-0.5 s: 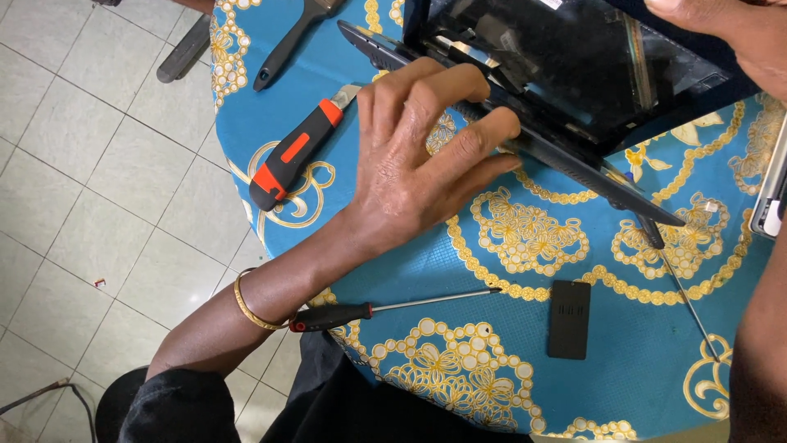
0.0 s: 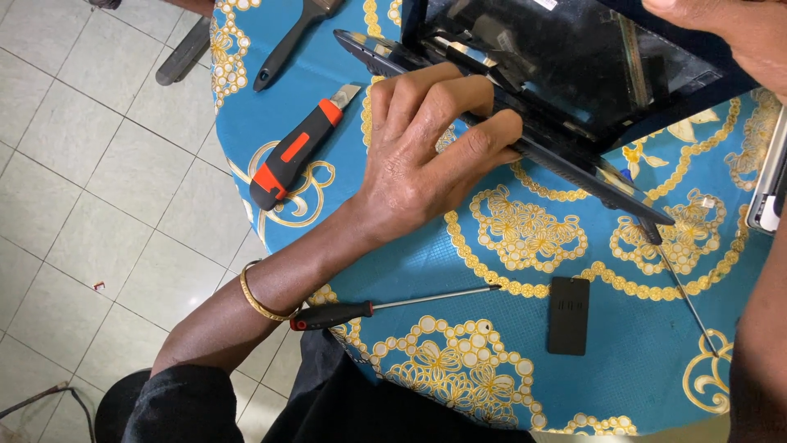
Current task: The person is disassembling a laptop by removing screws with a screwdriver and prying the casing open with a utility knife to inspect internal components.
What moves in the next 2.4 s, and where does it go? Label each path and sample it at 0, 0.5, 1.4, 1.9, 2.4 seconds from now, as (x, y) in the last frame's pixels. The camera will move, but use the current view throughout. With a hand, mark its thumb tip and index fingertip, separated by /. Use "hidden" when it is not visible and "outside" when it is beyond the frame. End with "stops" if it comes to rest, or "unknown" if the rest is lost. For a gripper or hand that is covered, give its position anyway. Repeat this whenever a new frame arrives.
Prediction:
black laptop: (551, 92) (545, 90) (553, 81) (573, 57) (615, 74)
left hand: (522, 136)/(514, 125) (518, 152)/(496, 118) (420, 75)/(383, 38) (434, 35)/outside (514, 118)/(462, 37)

